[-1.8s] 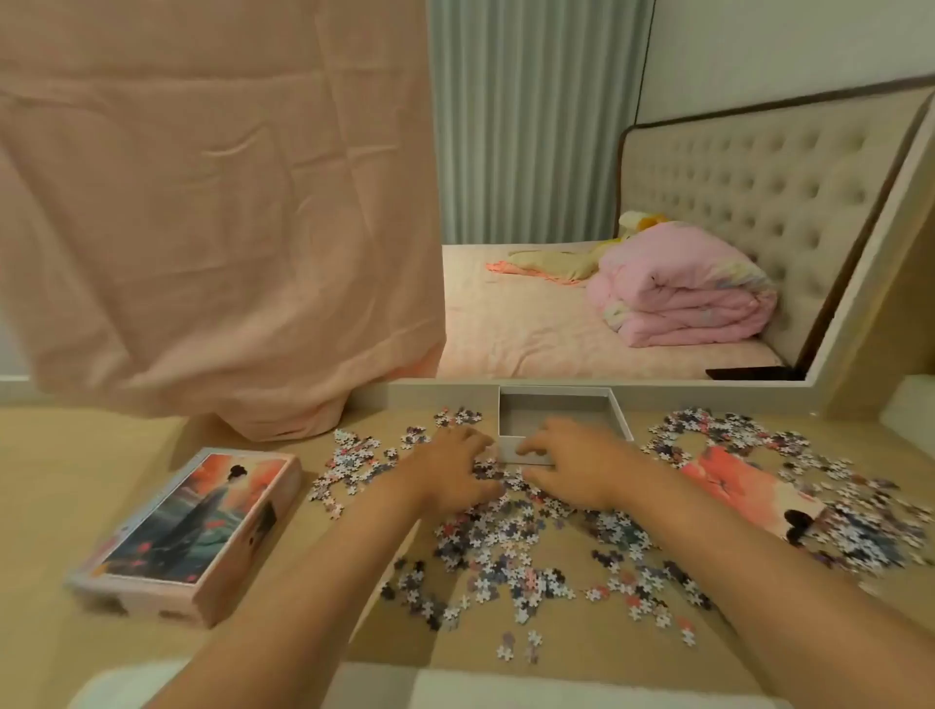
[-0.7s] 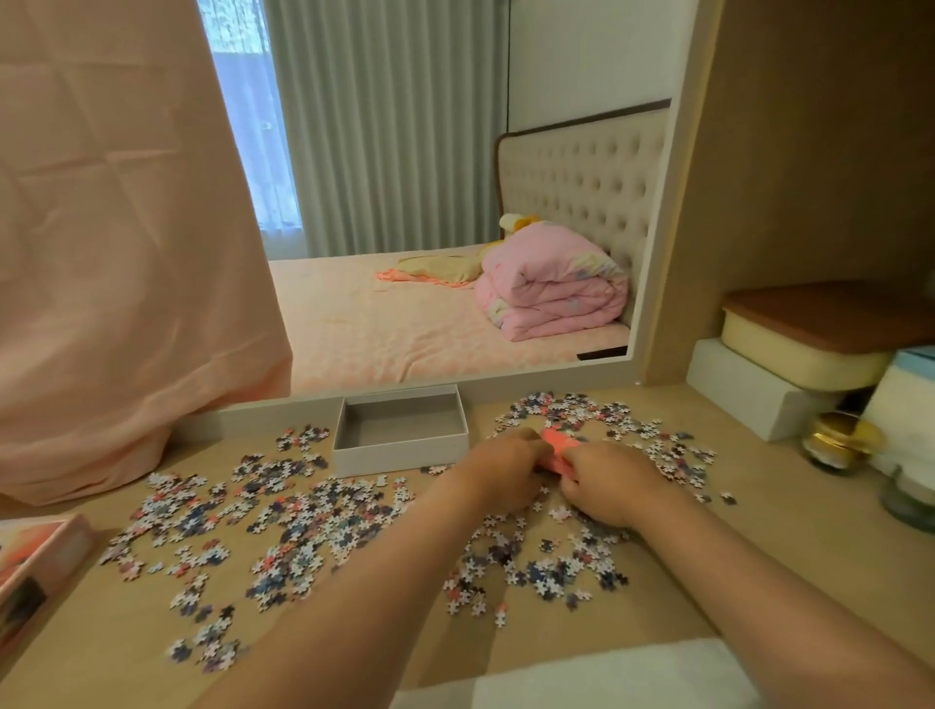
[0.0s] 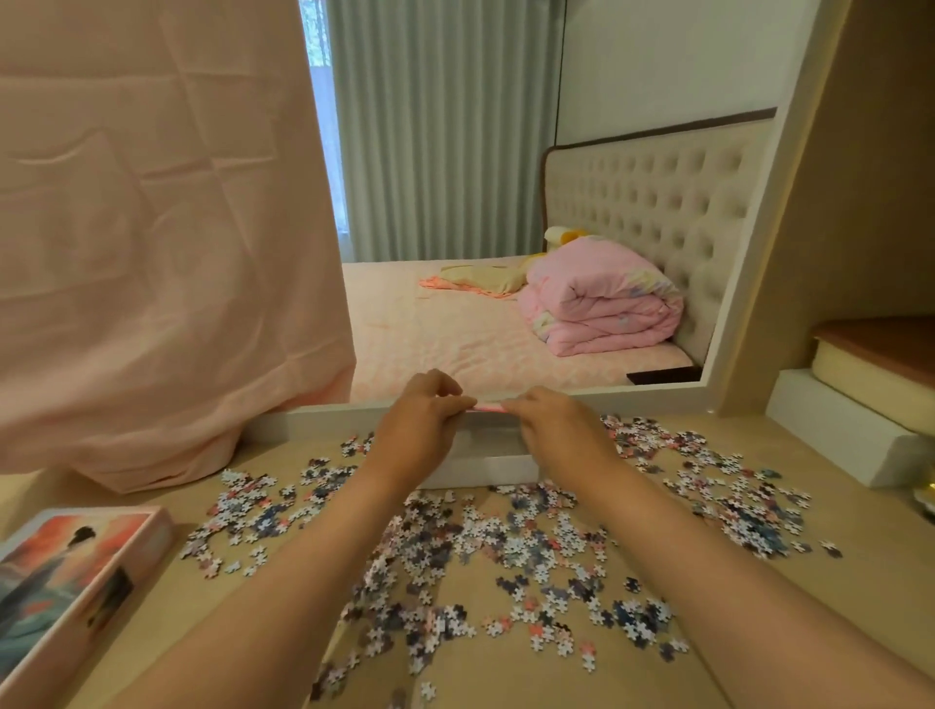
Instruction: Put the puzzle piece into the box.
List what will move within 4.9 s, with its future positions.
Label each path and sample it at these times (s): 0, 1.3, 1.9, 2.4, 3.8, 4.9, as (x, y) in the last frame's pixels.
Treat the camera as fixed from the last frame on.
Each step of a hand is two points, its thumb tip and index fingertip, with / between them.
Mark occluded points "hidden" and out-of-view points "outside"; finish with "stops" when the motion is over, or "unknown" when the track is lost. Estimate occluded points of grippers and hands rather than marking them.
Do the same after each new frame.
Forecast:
red picture card: (489, 408) (439, 445) stops
second handful of puzzle pieces: hidden hidden hidden hidden (343, 483) (338, 510)
left hand: (466, 411)/(472, 400) (393, 481)/(389, 435) (399, 535)/(402, 490) (395, 521)/(398, 509) (343, 490)/(353, 464) (320, 507)/(351, 485)
right hand: (528, 420)/(499, 405) (461, 458)/(444, 426) (389, 544)/(391, 488) (405, 526)/(397, 515) (355, 455)/(347, 442) (360, 508)/(341, 489)

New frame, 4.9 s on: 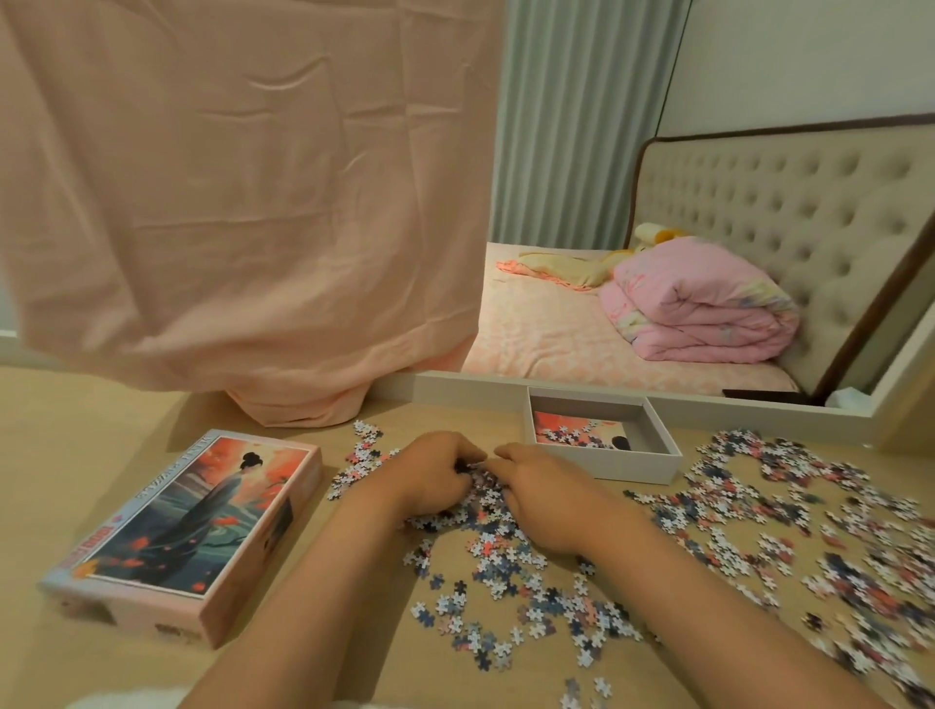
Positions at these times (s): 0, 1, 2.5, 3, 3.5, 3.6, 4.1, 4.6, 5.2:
second handful of puzzle pieces: (481, 481) (514, 504) hidden hidden hidden hidden hidden hidden hidden
left hand: (465, 474)/(492, 458) (500, 500)/(514, 489) (459, 450)/(450, 427) (447, 451)/(441, 427) (423, 476)/(423, 454) (410, 470)/(421, 447) (300, 444)/(312, 424) (345, 500)/(375, 485) (392, 492)/(406, 480)
right hand: (507, 483)/(483, 459) (515, 516)/(512, 492) (527, 461)/(506, 457) (483, 478)/(464, 468) (454, 472)/(436, 475) (438, 463)/(419, 460) (375, 449)/(362, 454) (391, 449)/(372, 437) (441, 473)/(401, 477)

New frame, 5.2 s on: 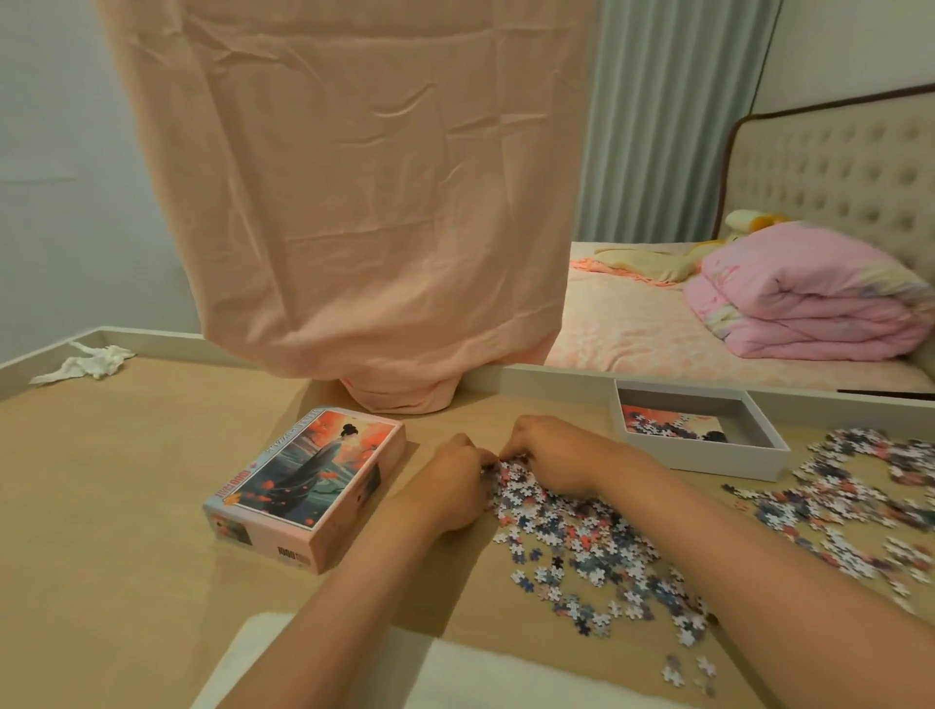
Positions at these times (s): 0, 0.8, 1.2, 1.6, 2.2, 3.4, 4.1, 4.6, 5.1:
third handful of puzzle pieces: (508, 475) (586, 492) (601, 492) (656, 425) (675, 427) hidden hidden hidden hidden
fourth handful of puzzle pieces: hidden hidden hidden hidden hidden (647, 507) (650, 491) (682, 396) (672, 426)
left hand: (490, 472)/(501, 463) (581, 504)/(583, 469) (589, 500)/(592, 482) (651, 438)/(648, 425) (663, 413)/(671, 408) (650, 533)/(633, 479) (639, 496)/(641, 485) (676, 405)/(674, 394) (663, 420)/(662, 410)
right hand: (534, 457)/(496, 460) (591, 517)/(584, 467) (604, 516)/(596, 480) (658, 438)/(655, 426) (693, 411)/(680, 417) (652, 536)/(647, 480) (656, 504)/(650, 483) (686, 403)/(681, 401) (687, 412)/(671, 416)

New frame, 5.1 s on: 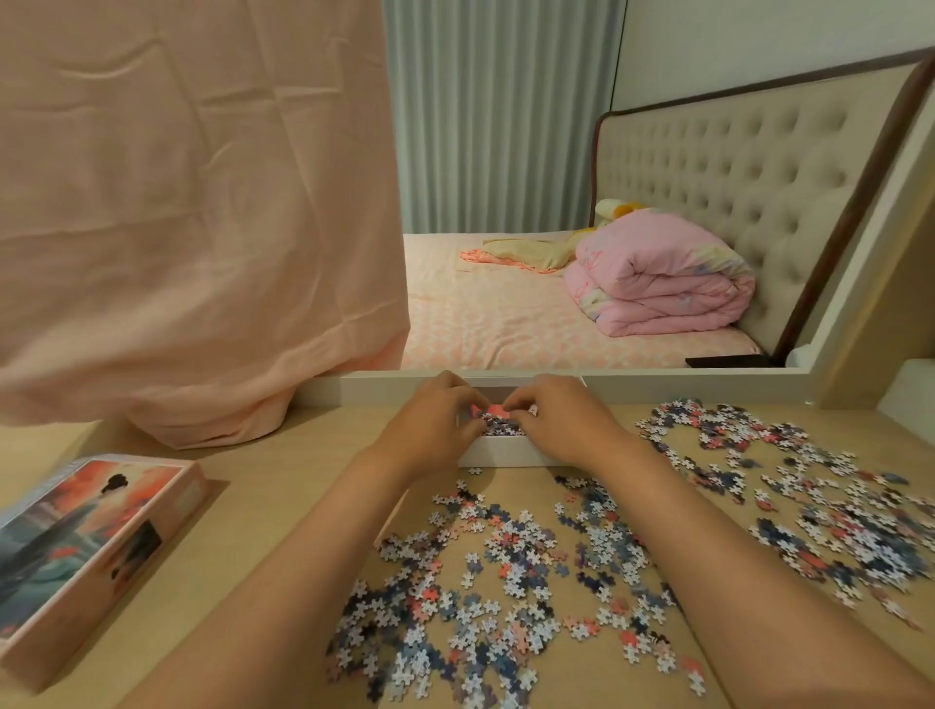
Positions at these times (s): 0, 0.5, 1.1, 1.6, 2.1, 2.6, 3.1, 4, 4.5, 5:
fifth handful of puzzle pieces: hidden (468, 513) (487, 530) (494, 527) (486, 525) (483, 468) (510, 423) hidden hidden hidden
left hand: (489, 419)/(491, 408) (462, 529)/(460, 479) (486, 549)/(488, 479) (502, 555)/(496, 486) (485, 546)/(485, 509) (484, 482)/(480, 470) (507, 412)/(511, 399) (506, 454)/(517, 429) (443, 471)/(453, 452) (409, 551)/(422, 516)
right hand: (511, 408)/(499, 413) (492, 495)/(451, 491) (499, 561)/(488, 501) (509, 562)/(499, 498) (481, 545)/(487, 503) (490, 485)/(489, 469) (508, 402)/(500, 403) (531, 436)/(533, 450) (476, 483)/(449, 468) (445, 574)/(432, 523)

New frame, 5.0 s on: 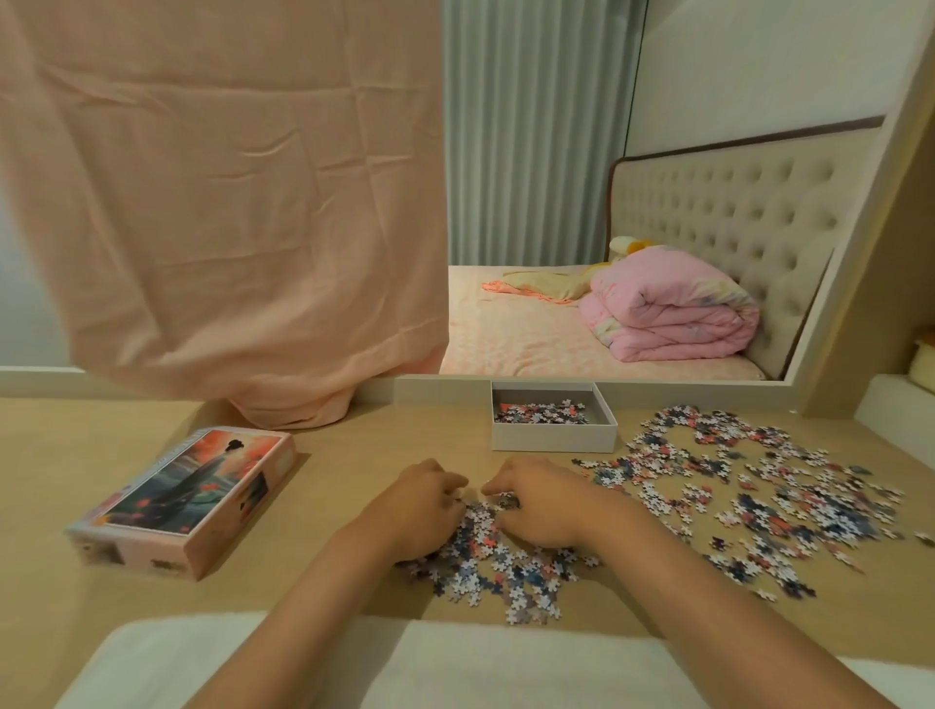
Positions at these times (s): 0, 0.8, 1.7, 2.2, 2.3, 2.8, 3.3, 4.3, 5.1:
sixth handful of puzzle pieces: (484, 519) (484, 522) (494, 527) (494, 527) (494, 527) (501, 511) (516, 486) (539, 402) (522, 411)
left hand: (463, 497)/(469, 478) (455, 507)/(459, 482) (478, 594)/(456, 568) (457, 560)/(447, 527) (459, 594)/(446, 565) (493, 539)/(489, 482) (517, 515)/(512, 462) (531, 405)/(534, 404) (511, 409)/(520, 405)
right hand: (491, 514)/(478, 482) (497, 543)/(488, 495) (544, 604)/(538, 595) (482, 595)/(479, 572) (487, 581)/(484, 571) (512, 540)/(506, 497) (519, 527)/(505, 462) (543, 405)/(541, 391) (531, 419)/(519, 419)

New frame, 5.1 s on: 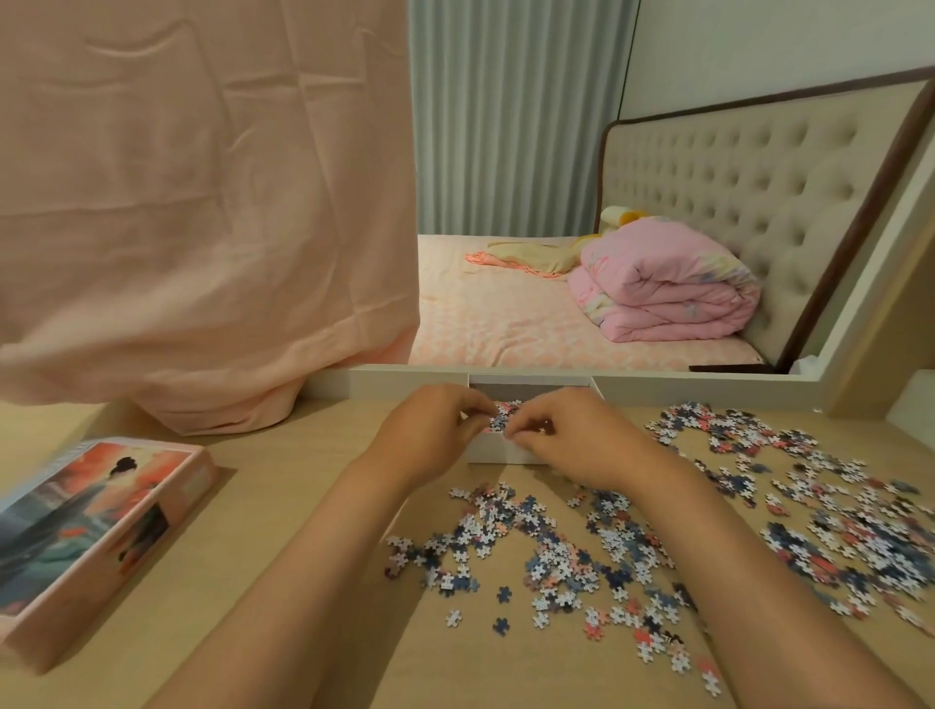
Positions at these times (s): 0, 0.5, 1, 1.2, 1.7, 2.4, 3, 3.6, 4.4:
seventh handful of puzzle pieces: hidden (497, 506) (491, 504) (490, 501) (497, 498) (522, 415) hidden hidden hidden
eighth handful of puzzle pieces: hidden hidden hidden hidden hidden hidden hidden (557, 561) (596, 530)
left hand: (489, 416)/(501, 411) (500, 536)/(493, 485) (501, 531)/(489, 488) (493, 528)/(488, 483) (494, 515)/(491, 493) (506, 398)/(513, 391) (496, 418)/(511, 409) (567, 607)/(536, 483) (596, 560)/(587, 476)
right hand: (514, 431)/(499, 431) (495, 534)/(492, 476) (496, 517)/(492, 497) (497, 522)/(489, 489) (509, 515)/(503, 494) (536, 398)/(518, 391) (524, 426)/(504, 428) (580, 505)/(573, 474) (610, 581)/(595, 493)

